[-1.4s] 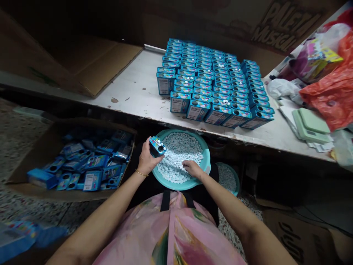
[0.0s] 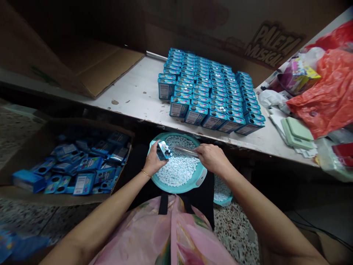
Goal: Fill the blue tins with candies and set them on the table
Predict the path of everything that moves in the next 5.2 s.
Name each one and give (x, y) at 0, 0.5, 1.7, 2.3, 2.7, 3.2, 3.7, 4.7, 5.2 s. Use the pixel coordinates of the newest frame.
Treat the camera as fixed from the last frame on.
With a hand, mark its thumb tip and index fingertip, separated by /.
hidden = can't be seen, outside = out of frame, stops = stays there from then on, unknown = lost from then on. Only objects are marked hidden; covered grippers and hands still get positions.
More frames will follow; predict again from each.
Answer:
metal scoop: (186, 151) (179, 150) (178, 169) (179, 164) (183, 160) (178, 165) (177, 156) (174, 162) (181, 168)
blue candy tin: (163, 151) (164, 152) (155, 147) (155, 123) (152, 123) (147, 145) (168, 154) (165, 94) (165, 94)
left hand: (168, 158)/(160, 140) (171, 158)/(159, 141) (159, 148)/(160, 139) (154, 131)/(155, 116) (151, 130)/(151, 116) (147, 151)/(148, 141) (164, 160)/(169, 148) (160, 101)/(153, 86) (111, 174)/(106, 171)
right hand: (200, 153)/(196, 155) (194, 154)/(188, 152) (187, 170)/(182, 172) (188, 166)/(184, 166) (193, 162)/(188, 162) (186, 164)/(182, 165) (193, 158)/(188, 161) (186, 166)/(179, 165) (192, 174)/(187, 170)

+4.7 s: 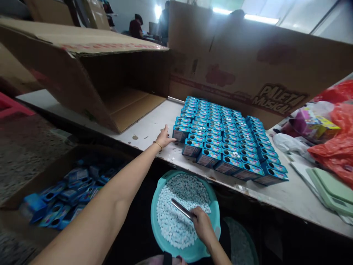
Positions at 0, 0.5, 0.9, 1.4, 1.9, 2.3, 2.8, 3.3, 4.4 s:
metal scoop: (183, 209) (189, 216) (191, 224) (190, 210) (199, 187) (196, 195) (192, 207) (199, 201) hidden
blue candy tin: hidden hidden hidden (120, 205) (137, 227) (137, 224) (164, 194) (174, 192) (173, 200)
left hand: (176, 140)/(171, 126) (113, 211)/(109, 206) unknown
right hand: (197, 217)/(188, 214) (202, 230)/(196, 221) (199, 237)/(194, 233) (202, 219)/(198, 217) (207, 201)/(204, 199) (194, 218)/(189, 217) (204, 221)/(200, 224) (215, 214)/(206, 212) unknown

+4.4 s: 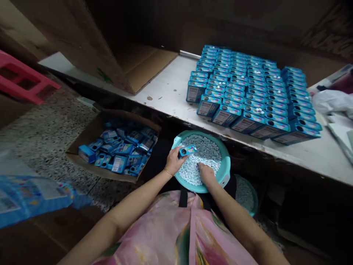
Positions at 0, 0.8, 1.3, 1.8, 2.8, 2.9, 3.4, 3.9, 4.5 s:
left hand: (187, 157)/(183, 148) (187, 156)/(188, 148) (187, 156)/(188, 148) (185, 154)/(182, 145) (188, 157)/(191, 149) (188, 156)/(190, 149) (185, 152)/(181, 144) (185, 152)/(182, 144) (187, 157)/(189, 149)

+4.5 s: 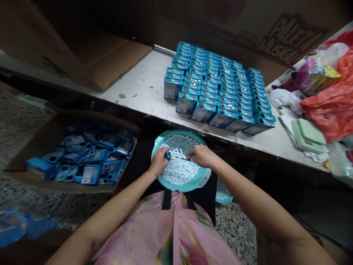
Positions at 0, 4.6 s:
metal scoop: (181, 155) (183, 172)
blue candy tin: (173, 153) (170, 95)
right hand: (191, 157)/(190, 161) (191, 175)/(190, 175)

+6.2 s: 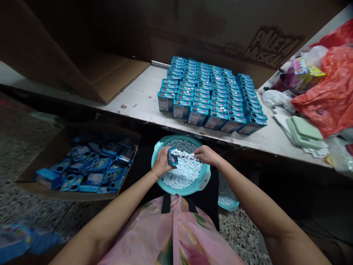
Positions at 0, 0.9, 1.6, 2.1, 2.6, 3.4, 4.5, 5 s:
metal scoop: (185, 155) hidden (185, 157) (179, 156) (178, 167) (181, 155) (185, 157) (187, 158)
blue candy tin: (173, 157) (160, 152) (164, 154) (169, 158) (160, 153) (169, 157) (159, 154) (163, 155)
left hand: (176, 167)/(172, 148) (169, 162)/(157, 145) (170, 164)/(160, 144) (173, 167)/(168, 148) (167, 163)/(156, 145) (174, 166)/(167, 146) (167, 163)/(155, 145) (170, 165)/(161, 146)
right hand: (196, 158)/(192, 160) (185, 173)/(181, 173) (199, 162)/(189, 161) (187, 155)/(185, 158) (185, 172)/(182, 170) (192, 158)/(188, 161) (185, 176)/(180, 175) (197, 162)/(191, 162)

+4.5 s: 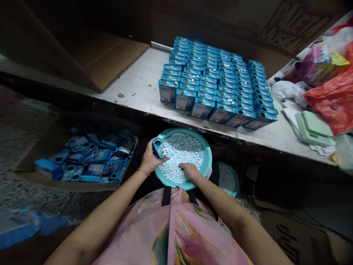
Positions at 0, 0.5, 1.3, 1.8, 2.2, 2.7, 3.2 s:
metal scoop: (187, 151) (189, 152) (187, 150) (195, 155) (188, 158) (185, 159) (183, 157)
blue candy tin: (160, 148) (165, 149) (171, 153) (161, 147) (158, 106) (162, 95) (165, 93)
left hand: (169, 157)/(156, 138) (172, 159)/(162, 139) (171, 159)/(172, 143) (163, 157)/(168, 140) (173, 115)/(149, 99) (165, 103)/(153, 90) (163, 103)/(145, 85)
right hand: (186, 169)/(181, 167) (200, 157)/(194, 156) (198, 152)/(192, 151) (204, 159)/(199, 157) (198, 162)/(192, 160) (196, 164)/(190, 162) (194, 163)/(188, 156)

